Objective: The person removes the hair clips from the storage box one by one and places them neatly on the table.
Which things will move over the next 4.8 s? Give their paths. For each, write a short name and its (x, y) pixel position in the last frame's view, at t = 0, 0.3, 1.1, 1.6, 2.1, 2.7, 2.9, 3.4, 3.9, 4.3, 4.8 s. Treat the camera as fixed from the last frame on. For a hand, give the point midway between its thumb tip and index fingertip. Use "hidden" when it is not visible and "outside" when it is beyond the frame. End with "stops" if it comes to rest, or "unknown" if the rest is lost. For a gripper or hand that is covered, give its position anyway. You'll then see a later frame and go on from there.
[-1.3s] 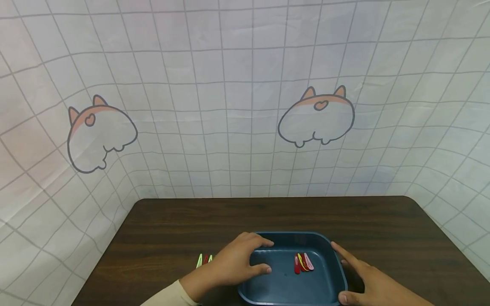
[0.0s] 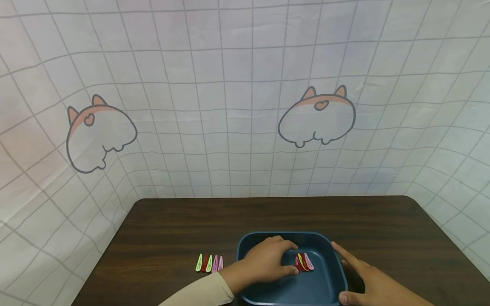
red hair clip: (297, 263) (297, 263) (296, 266) (296, 266) (295, 267) (295, 268) (295, 268) (294, 268) (292, 262) (287, 253) (271, 248)
left hand: (296, 257) (295, 258) (296, 261) (298, 262) (296, 264) (296, 265) (296, 265) (294, 266) (292, 259) (288, 250) (272, 245)

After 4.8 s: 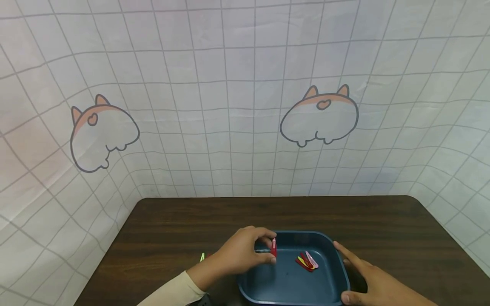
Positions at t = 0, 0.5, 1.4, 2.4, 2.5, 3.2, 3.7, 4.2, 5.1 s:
red hair clip: (274, 247) (257, 244) (230, 243) (207, 253) (206, 255) (196, 261) stops
left hand: (275, 244) (258, 240) (231, 240) (211, 248) (209, 248) (202, 255) (201, 257) (203, 252) (239, 242)

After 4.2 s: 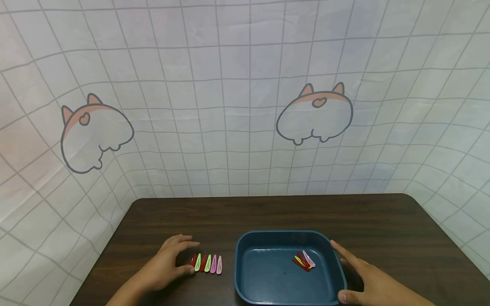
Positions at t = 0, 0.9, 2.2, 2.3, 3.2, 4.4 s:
left hand: (200, 252) (236, 241) (280, 251) (282, 251) (295, 259) (300, 269)

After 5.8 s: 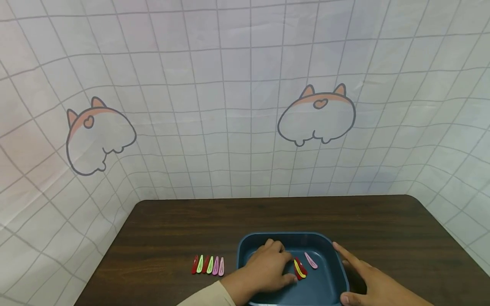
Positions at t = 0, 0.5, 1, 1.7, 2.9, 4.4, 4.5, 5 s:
red hair clip: (297, 273) (297, 272) (296, 272) (293, 270) (276, 261) (232, 247) (229, 247) (215, 249)
left hand: (294, 266) (296, 267) (298, 267) (295, 269) (276, 256) (233, 241) (230, 242) (217, 244)

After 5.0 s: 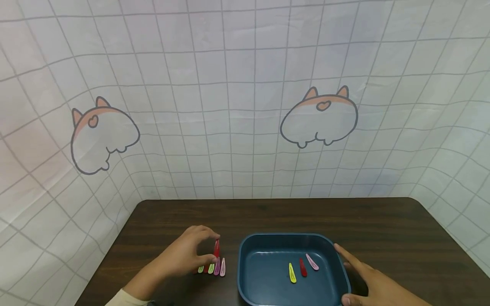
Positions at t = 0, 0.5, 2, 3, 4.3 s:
red hair clip: (217, 249) (205, 254) (192, 264) hidden (192, 264)
left hand: (219, 244) (209, 248) (196, 258) (221, 244) (259, 250)

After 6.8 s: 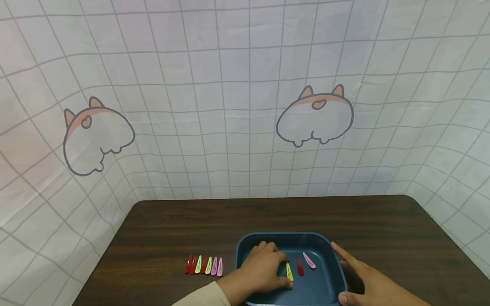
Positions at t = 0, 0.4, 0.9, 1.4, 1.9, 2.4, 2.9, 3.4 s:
yellow hair clip: (289, 271) (289, 272) (288, 272) (286, 267) (282, 260) (270, 249) (261, 245) (248, 244)
left hand: (289, 269) (290, 271) (289, 270) (288, 266) (282, 256) (271, 245) (263, 241) (251, 240)

